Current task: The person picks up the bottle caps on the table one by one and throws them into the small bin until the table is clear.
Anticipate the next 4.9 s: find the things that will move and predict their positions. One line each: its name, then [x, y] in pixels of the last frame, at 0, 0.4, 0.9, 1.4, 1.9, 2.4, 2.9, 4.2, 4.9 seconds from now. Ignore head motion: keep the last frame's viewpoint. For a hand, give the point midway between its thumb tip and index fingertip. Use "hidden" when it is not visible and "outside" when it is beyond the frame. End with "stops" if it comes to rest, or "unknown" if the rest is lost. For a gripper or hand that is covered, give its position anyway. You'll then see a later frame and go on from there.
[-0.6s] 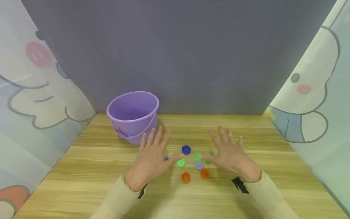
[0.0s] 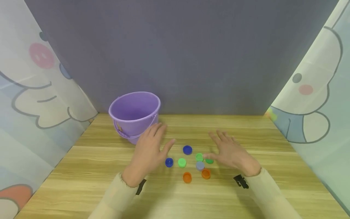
purple plastic bucket: [135, 117] [135, 117] [135, 117] [135, 117] [135, 117] [135, 117] [136, 116] [139, 117] [145, 119]
dark green bottle cap: [210, 161] [210, 161] [210, 161] [210, 161] [210, 161] [210, 161] [209, 158] [208, 147] [206, 142]
left hand: [169, 135] [162, 129] [153, 124] [146, 119] [141, 117] [140, 118] [141, 119] [141, 122] [146, 125]
right hand: [208, 145] [209, 146] [209, 153] [209, 156] [211, 158] [209, 161] [209, 163] [208, 151] [206, 145]

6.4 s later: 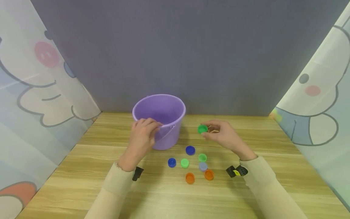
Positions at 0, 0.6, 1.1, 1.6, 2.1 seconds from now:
dark green bottle cap: [203, 130] [198, 123] [193, 118] [189, 114] [186, 111]
right hand: [201, 132] [197, 125] [192, 120] [188, 115] [184, 112]

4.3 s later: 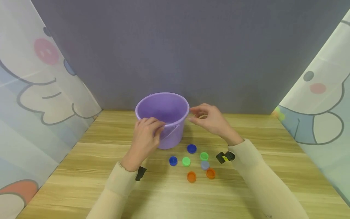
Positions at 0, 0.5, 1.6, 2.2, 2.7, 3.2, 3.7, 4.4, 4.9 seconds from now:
right hand: [190, 116] [194, 124] [201, 140] [205, 144] [207, 148] [208, 151] [207, 157] [206, 158] [205, 162]

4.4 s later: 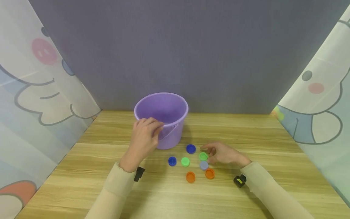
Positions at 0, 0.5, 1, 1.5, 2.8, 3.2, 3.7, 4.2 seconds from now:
light green bottle cap: [203, 156] [203, 156] [204, 156] [204, 152] [200, 141] [198, 139] [196, 135] [197, 130]
right hand: [205, 159] [204, 162] [204, 160] [204, 156] [201, 145] [198, 143] [197, 139] [197, 133]

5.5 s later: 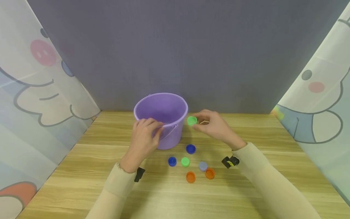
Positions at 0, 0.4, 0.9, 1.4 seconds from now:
light green bottle cap: [192, 121] [190, 118] [187, 114] [183, 109]
right hand: [192, 123] [189, 121] [186, 116] [182, 111]

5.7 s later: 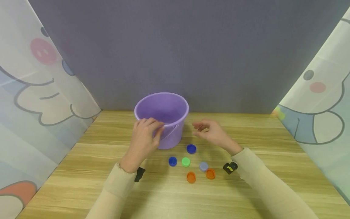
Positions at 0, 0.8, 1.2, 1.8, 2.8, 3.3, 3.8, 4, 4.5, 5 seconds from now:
dark blue bottle cap: [191, 149] [191, 149] [191, 149] [191, 149] [191, 149] [193, 147] [194, 145] [194, 144] [192, 141] [191, 138]
right hand: [193, 131] [192, 140] [191, 143] [191, 147] [191, 153] [192, 151] [193, 150] [193, 148] [191, 145] [190, 141]

